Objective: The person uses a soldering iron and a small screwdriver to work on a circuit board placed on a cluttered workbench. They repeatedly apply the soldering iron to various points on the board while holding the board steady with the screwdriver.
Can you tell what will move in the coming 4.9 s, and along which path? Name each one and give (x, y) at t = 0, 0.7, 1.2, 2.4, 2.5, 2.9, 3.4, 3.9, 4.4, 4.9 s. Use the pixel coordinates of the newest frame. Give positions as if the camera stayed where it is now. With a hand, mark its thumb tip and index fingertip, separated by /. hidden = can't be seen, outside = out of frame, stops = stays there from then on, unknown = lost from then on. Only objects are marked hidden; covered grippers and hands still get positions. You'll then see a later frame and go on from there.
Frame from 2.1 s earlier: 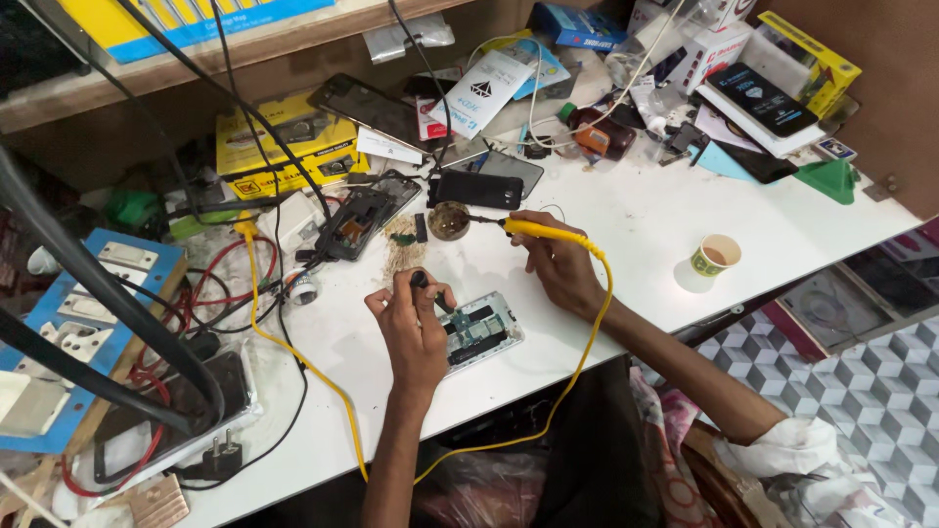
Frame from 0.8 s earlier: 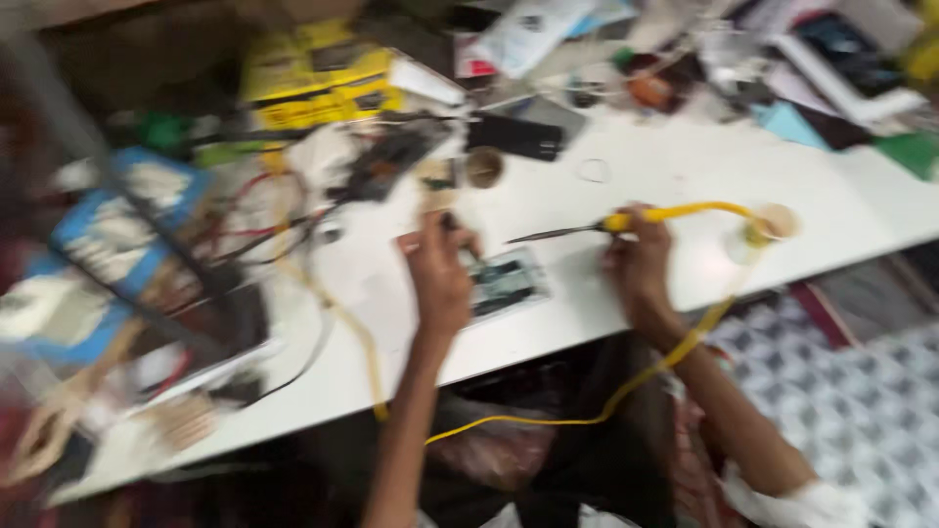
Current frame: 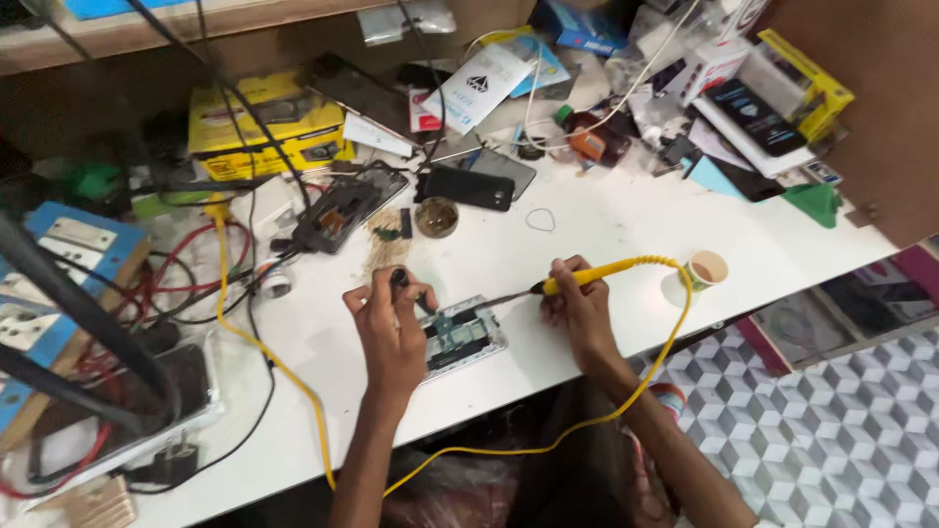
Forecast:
yellow soldering iron: (562, 283) (559, 280) (558, 283) (526, 279) (523, 275) (549, 276) (548, 278) (545, 283) (547, 284) (544, 297)
small black and green screwdriver: (412, 292) (416, 292) (422, 288) (388, 291) (384, 290) (416, 282) (416, 286) (408, 288) stops
left hand: (414, 281)/(421, 277) (408, 283)/(415, 265) (413, 277)/(417, 265) (385, 279)/(391, 277) (384, 280)/(389, 275) (415, 277)/(418, 269) (414, 277)/(419, 268) (406, 279)/(410, 279) stops
right hand: (564, 264)/(561, 280) (564, 265)/(559, 273) (558, 269)/(554, 280) (529, 256)/(525, 272) (527, 253)/(521, 273) (553, 251)/(545, 271) (555, 255)/(548, 270) (549, 262)/(547, 282) (553, 258)/(547, 279) (549, 271)/(547, 291)

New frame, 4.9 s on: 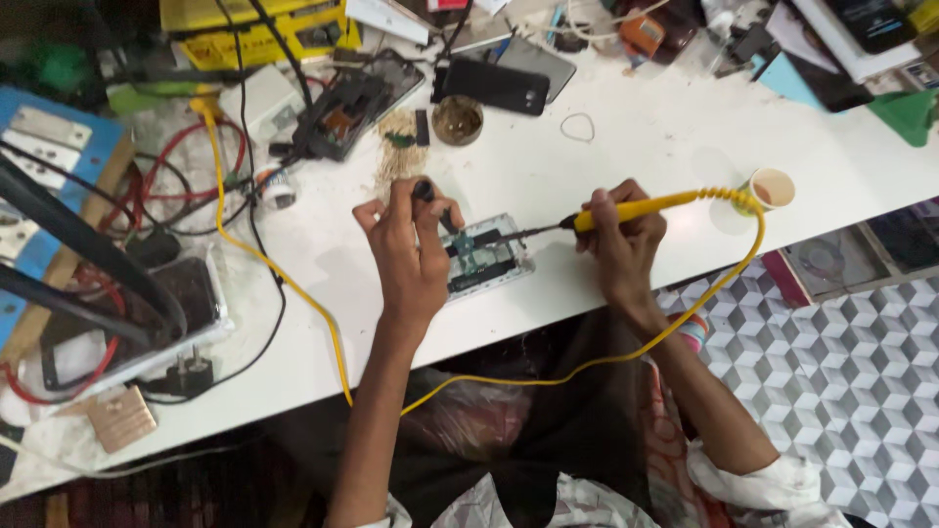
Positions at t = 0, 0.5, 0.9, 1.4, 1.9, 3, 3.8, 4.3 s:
yellow soldering iron: (590, 220) (574, 219) (562, 214) (603, 211) (545, 128) (598, 201) (592, 207) (587, 210)
right hand: (601, 190)/(594, 213) (577, 189)/(582, 218) (556, 178)/(567, 215) (609, 186)/(611, 205) (536, 134)/(538, 120) (607, 178)/(596, 194) (600, 185)/(598, 206) (595, 188)/(589, 206)

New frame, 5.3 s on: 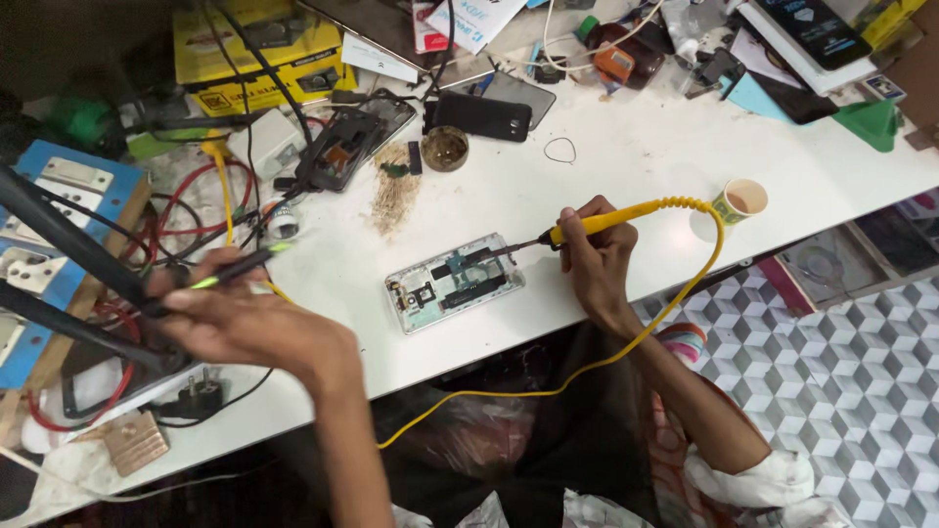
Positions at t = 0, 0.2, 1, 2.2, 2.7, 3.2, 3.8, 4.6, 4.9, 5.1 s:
yellow soldering iron: (566, 232) (564, 232) (566, 230) (516, 156) (512, 151) (584, 200) (570, 218) (563, 220) (546, 223) (525, 219)
small black and green screwdriver: (220, 276) (297, 337) (422, 228) (421, 243) (421, 241) (400, 239) (414, 237) (421, 237) stops
left hand: (141, 298)/(151, 267) (303, 315)/(255, 324) (417, 212)/(423, 216) (422, 229)/(428, 229) (418, 229)/(427, 230) (398, 227)/(406, 225) (408, 225)/(413, 226) (416, 235)/(421, 223) stops
right hand: (566, 211)/(567, 233) (565, 207)/(566, 228) (567, 206)/(564, 227) (506, 157)/(511, 149) (506, 157)/(505, 144) (598, 178)/(587, 201) (578, 193)/(572, 217) (571, 193)/(566, 217) (546, 196)/(551, 223) (507, 199)/(524, 225)

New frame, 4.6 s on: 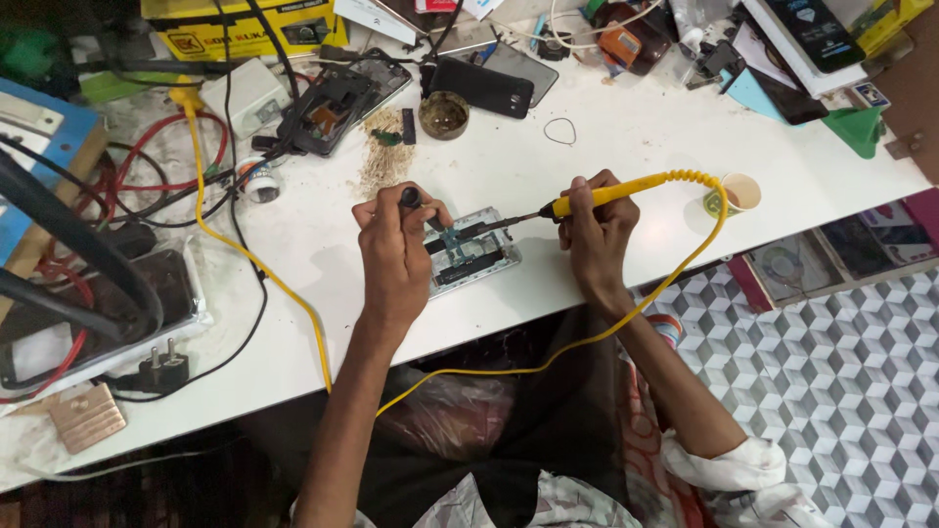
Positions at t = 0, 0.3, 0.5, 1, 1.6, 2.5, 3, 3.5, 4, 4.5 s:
yellow soldering iron: (569, 205) (555, 207) (537, 200) (526, 187) (526, 132) (532, 119) (593, 204) (575, 208) (574, 206) (553, 213)
right hand: (580, 178)/(572, 203) (558, 179)/(559, 208) (521, 178)/(535, 207) (518, 170)/(534, 199) (514, 140)/(520, 125) (529, 124)/(528, 108) (604, 186)/(597, 204) (583, 186)/(581, 205) (580, 187)/(581, 205) (550, 192)/(558, 215)

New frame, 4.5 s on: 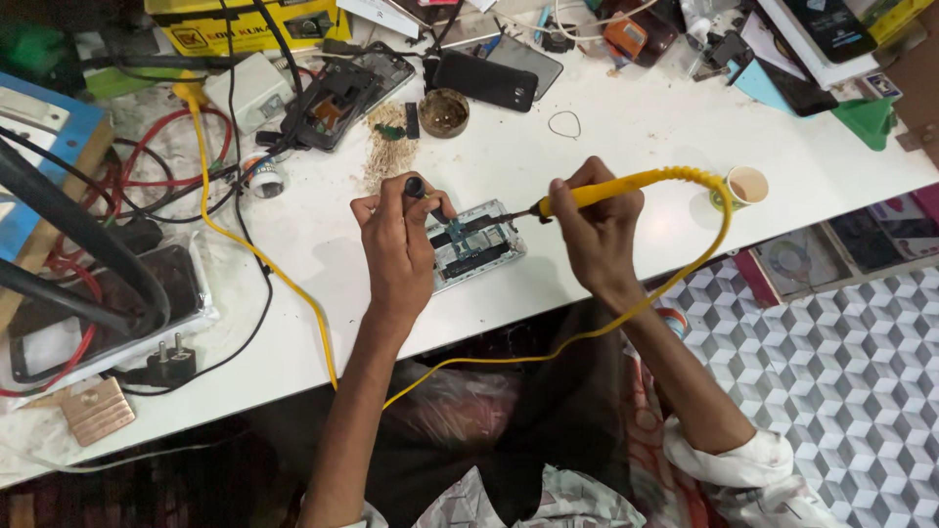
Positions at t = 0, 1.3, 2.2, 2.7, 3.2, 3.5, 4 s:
yellow soldering iron: (558, 204) (516, 130) (578, 130) (584, 212) stops
right hand: (554, 182)/(563, 206) (506, 137)/(508, 125) (586, 128)/(576, 125) (596, 188)/(587, 208) (592, 188)/(584, 213) stops

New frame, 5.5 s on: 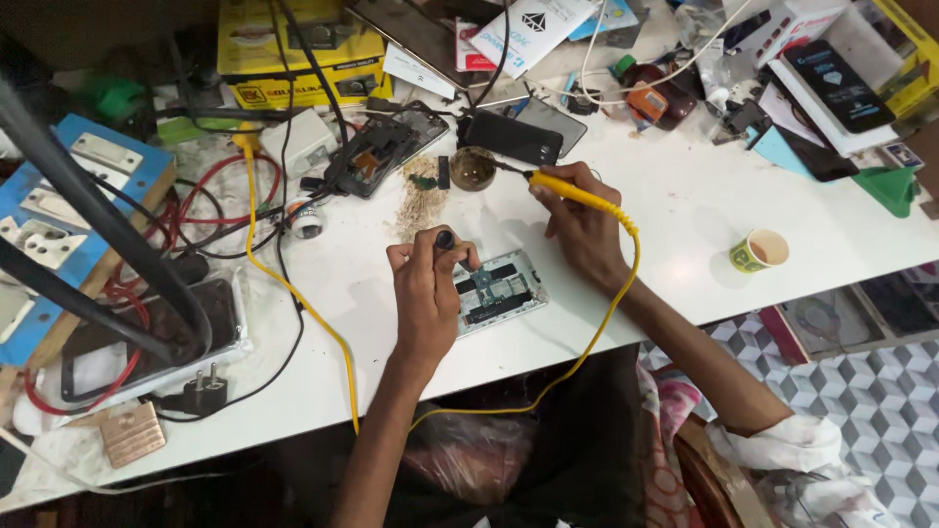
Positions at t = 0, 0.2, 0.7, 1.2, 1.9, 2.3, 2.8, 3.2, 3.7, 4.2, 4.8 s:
yellow soldering iron: (546, 182) (552, 189) (613, 258) (604, 267) (598, 263) (576, 259) (596, 270) (552, 190) (540, 188) (548, 189) (534, 207)
small round flux tin: (472, 169) (472, 169) (472, 169) (472, 169) (472, 169) (472, 169) (472, 169) (472, 169) (472, 169) (472, 169) (471, 198)
right hand: (536, 193)/(538, 180) (545, 188)/(546, 178) (620, 243)/(623, 263) (609, 245)/(612, 267) (602, 244)/(606, 267) (572, 233)/(585, 261) (592, 246)/(604, 270) (535, 200)/(544, 184) (527, 190)/(538, 180) (536, 185)/(543, 180) (521, 194)/(526, 201)

